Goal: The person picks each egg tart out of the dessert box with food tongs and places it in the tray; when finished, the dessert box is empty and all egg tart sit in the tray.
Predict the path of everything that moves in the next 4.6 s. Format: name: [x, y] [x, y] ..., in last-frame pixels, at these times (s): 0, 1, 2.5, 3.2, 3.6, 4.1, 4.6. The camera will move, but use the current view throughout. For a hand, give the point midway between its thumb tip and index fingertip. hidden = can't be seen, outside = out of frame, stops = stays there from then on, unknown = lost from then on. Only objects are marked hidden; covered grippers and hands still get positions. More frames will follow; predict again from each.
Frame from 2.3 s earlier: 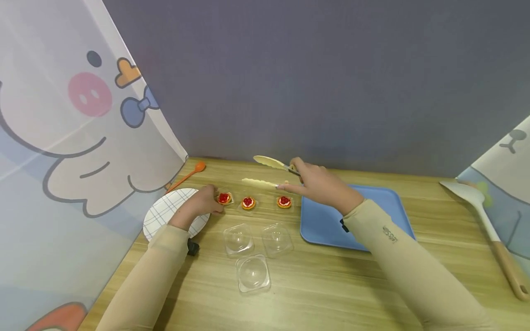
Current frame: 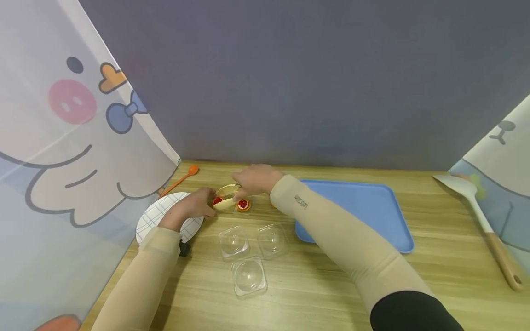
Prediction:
cream-tipped metal food tongs: [235, 195] [235, 192] [332, 187] [335, 190] [335, 191] [336, 191] [340, 188]
egg tart with red topping: [218, 200] [218, 197] [306, 187] [312, 190] stops
right hand: [234, 196] [237, 193] [337, 189] [343, 195] [342, 196] [344, 195] [346, 192]

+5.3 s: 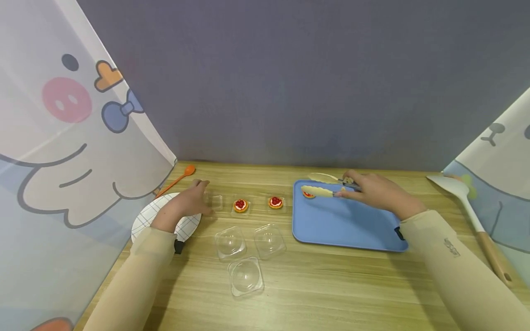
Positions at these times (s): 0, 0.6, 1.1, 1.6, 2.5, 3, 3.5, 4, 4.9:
cream-tipped metal food tongs: [335, 187] [319, 190] [303, 193] [283, 195] [263, 201] [260, 201] [257, 201] [254, 202] [253, 203]
left hand: [210, 199] [229, 205] stops
right hand: [340, 189] [325, 195] [308, 198] [288, 199] [267, 205] [265, 205] [262, 204] [256, 203] [255, 205]

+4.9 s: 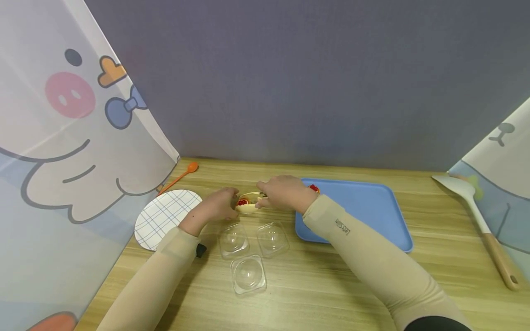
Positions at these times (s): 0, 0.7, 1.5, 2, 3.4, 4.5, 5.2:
cream-tipped metal food tongs: [256, 201] [271, 192] [326, 180] [350, 186] [351, 191] [366, 199] [348, 186]
egg tart with red topping: [243, 202] [254, 192] [305, 177] [328, 182] [331, 187] stops
left hand: [234, 205] [231, 204] [231, 204] [231, 204] [232, 205] [234, 204] [256, 193]
right hand: [259, 203] [279, 199] [331, 181] [358, 191] [360, 198] [375, 204] [356, 192]

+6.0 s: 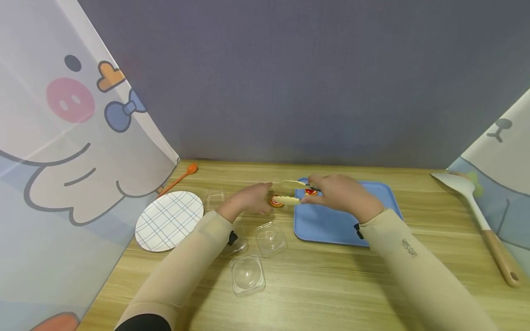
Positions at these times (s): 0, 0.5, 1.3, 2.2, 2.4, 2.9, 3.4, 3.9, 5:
cream-tipped metal food tongs: [299, 193] [294, 195] [294, 196] [293, 197] [293, 197] [292, 197] [294, 197] [294, 197] [308, 186]
egg tart with red topping: [277, 201] [277, 201] [278, 198] [279, 198] [279, 198] [278, 198] [278, 198] [278, 197] [288, 184]

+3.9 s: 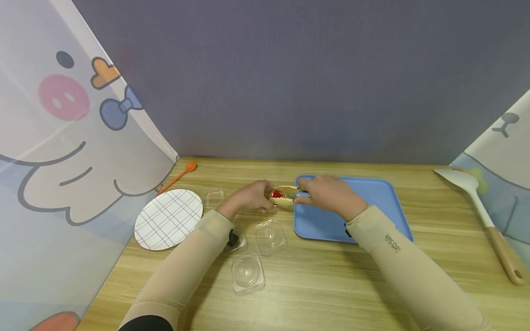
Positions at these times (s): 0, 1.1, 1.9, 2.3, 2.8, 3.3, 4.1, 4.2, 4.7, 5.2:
cream-tipped metal food tongs: [294, 195] [308, 183] [347, 178] [356, 187] [349, 199] [348, 199] [351, 195] [359, 190] [408, 186] [437, 204]
egg tart with red topping: [277, 195] [288, 182] [327, 173] [335, 182] [327, 195] stops
right hand: [301, 202] [314, 189] [357, 182] [366, 194] [357, 204] [356, 205] [361, 202] [368, 198] [424, 191] [459, 212]

